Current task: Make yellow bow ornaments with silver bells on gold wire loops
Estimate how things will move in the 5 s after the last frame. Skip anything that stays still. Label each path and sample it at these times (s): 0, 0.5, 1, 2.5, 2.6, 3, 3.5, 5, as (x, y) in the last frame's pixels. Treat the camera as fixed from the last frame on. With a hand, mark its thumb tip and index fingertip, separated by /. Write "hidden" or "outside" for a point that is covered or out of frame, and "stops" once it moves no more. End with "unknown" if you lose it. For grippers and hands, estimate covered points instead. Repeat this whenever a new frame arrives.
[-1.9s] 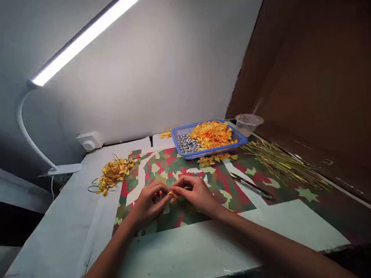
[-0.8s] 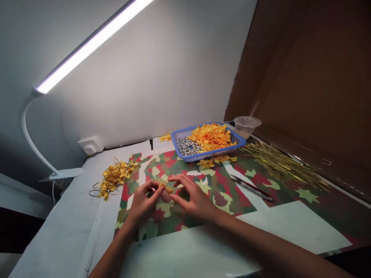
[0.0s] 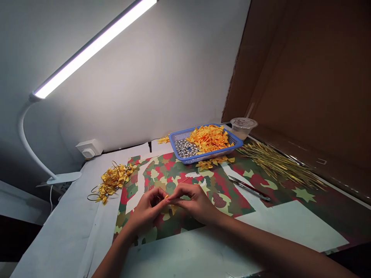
yellow ribbon bow: (170, 202) (151, 186) (157, 191) hidden hidden hidden hidden (152, 196)
small silver bell: hidden hidden hidden hidden hidden (173, 141) (168, 186) (165, 187)
needle with yellow thread: hidden (164, 219) (165, 199) hidden hidden hidden (165, 192) (164, 184)
left hand: (172, 197)/(166, 203) (150, 183)/(147, 189) (153, 185)/(150, 186) (161, 193)/(161, 197) (161, 192)/(161, 197) (158, 191)/(157, 197) (161, 198)/(159, 205) (162, 190)/(162, 196)
right hand: (167, 201)/(170, 204) (168, 227)/(173, 220) (166, 202)/(171, 200) (172, 155)/(172, 153) unknown

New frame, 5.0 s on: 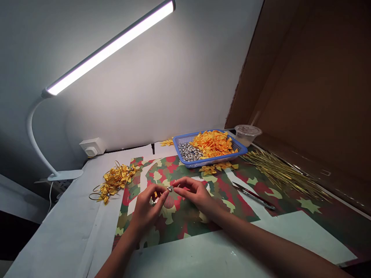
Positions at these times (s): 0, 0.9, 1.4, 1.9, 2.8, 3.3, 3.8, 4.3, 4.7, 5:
yellow ribbon bow: (157, 197) (162, 196) (165, 193) (171, 192) (164, 188) (164, 188) (165, 190) (172, 194) stops
small silver bell: (170, 188) (164, 200) (172, 194) (172, 196) (168, 190) (166, 191) (167, 203) (176, 228) (172, 212) (178, 214)
needle with yellow thread: (169, 185) (175, 186) (189, 177) (197, 173) (193, 174) (195, 190) (178, 193) (175, 216) hidden hidden
left hand: (167, 192)/(167, 198) (157, 195)/(158, 198) (164, 194)/(161, 196) (171, 193)/(168, 194) (163, 192)/(156, 198) (160, 192)/(154, 199) (163, 192)/(155, 197) (169, 196)/(163, 197) (168, 195)/(167, 195) (172, 197)/(171, 195)
right hand: (174, 190)/(172, 187) (178, 182)/(178, 184) (195, 169)/(195, 170) (210, 158)/(209, 160) (215, 159)/(218, 157) (211, 173)/(214, 177) (184, 194)/(189, 198) (175, 210)/(177, 211) (173, 203)/(174, 204) (175, 204)/(175, 204)

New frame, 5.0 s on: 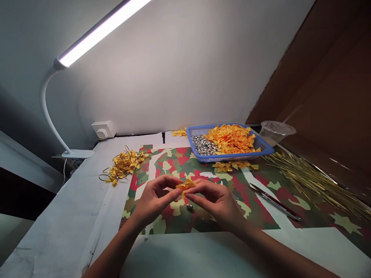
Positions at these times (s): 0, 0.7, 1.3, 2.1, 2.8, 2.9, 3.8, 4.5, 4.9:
yellow ribbon bow: (185, 186) (186, 187) (186, 190) (184, 189) (183, 193) (183, 194) (179, 194) (178, 180) (183, 182)
small silver bell: (190, 207) (183, 205) (190, 212) (182, 206) hidden hidden (185, 205) (183, 199) (183, 199)
left hand: (184, 188)/(183, 186) (184, 190)/(180, 192) (183, 191)/(177, 195) (175, 188)/(175, 191) (177, 188)/(178, 193) (176, 189)/(179, 195) (175, 191)/(171, 192) (179, 183)/(172, 186) (180, 186)/(178, 190)
right hand: (187, 196)/(187, 196) (186, 197)/(187, 196) (192, 194)/(193, 199) (187, 200)/(190, 204) (191, 192)/(193, 195) (191, 192)/(195, 196) (194, 185)/(197, 192) (189, 194)/(189, 197) (190, 188)/(191, 189)

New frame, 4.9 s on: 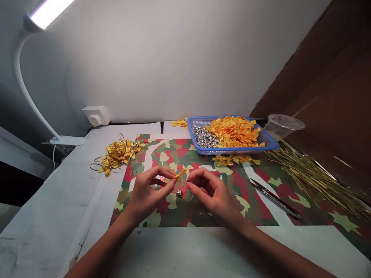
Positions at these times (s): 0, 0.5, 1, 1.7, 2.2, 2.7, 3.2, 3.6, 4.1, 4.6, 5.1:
yellow ribbon bow: (180, 175) (185, 179) (181, 175) (183, 181) (181, 172) (157, 155) (140, 151) (134, 150) (144, 150) (181, 186) (183, 197)
needle with yellow thread: hidden hidden hidden (185, 200) (185, 199) (165, 174) (158, 174) (156, 176) (160, 175) hidden hidden
left hand: (176, 179)/(174, 183) (178, 184)/(177, 191) (172, 181)/(174, 191) (175, 188)/(184, 198) (169, 177)/(174, 187) (153, 163)/(152, 168) (141, 155)/(134, 161) (136, 154)/(130, 159) (143, 158)/(138, 161) (175, 183)/(178, 184) (176, 190)/(180, 194)
right hand: (188, 182)/(188, 183) (184, 187)/(186, 192) (187, 183)/(189, 181) (186, 183)/(187, 187) (191, 177)/(192, 179) (177, 196)/(173, 198) (182, 196)/(179, 199) (183, 201)/(179, 201) (184, 201)/(181, 199) (190, 186)/(183, 187) (189, 193)/(187, 198)

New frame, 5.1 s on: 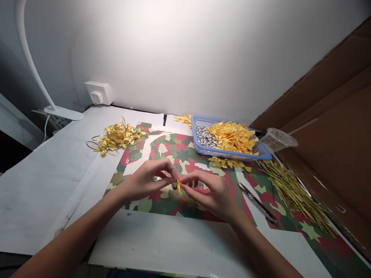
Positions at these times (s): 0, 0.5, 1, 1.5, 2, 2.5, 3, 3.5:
yellow ribbon bow: (179, 186) (180, 186) (179, 186) (179, 186) (174, 167) (172, 162) (171, 168) (178, 175)
needle with yellow thread: hidden hidden hidden (183, 179) (190, 145) (189, 127) (182, 140) hidden
left hand: (173, 178)/(177, 182) (173, 180)/(176, 184) (171, 180)/(173, 186) (170, 179)/(172, 186) (163, 164)/(166, 170) (159, 161)/(161, 165) (168, 167)/(168, 166) (178, 176)/(174, 174)
right hand: (185, 184)/(182, 188) (186, 184)/(184, 190) (186, 183)/(185, 189) (191, 177)/(189, 181) (202, 137)/(201, 142) (206, 100)/(205, 103) (189, 122)/(191, 123) (184, 179)/(177, 180)

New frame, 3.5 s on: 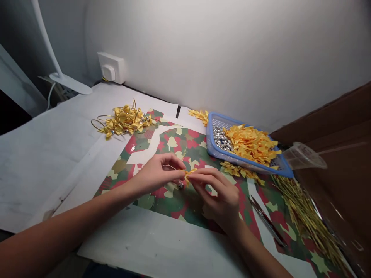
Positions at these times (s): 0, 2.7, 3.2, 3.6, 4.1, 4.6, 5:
yellow ribbon bow: (189, 175) (204, 213) stops
left hand: (189, 175)/(184, 172) (180, 209)/(189, 223) (180, 213)/(189, 224) (182, 212)/(187, 226) (184, 210)/(189, 223) (184, 210)/(189, 228) (185, 208)/(190, 221)

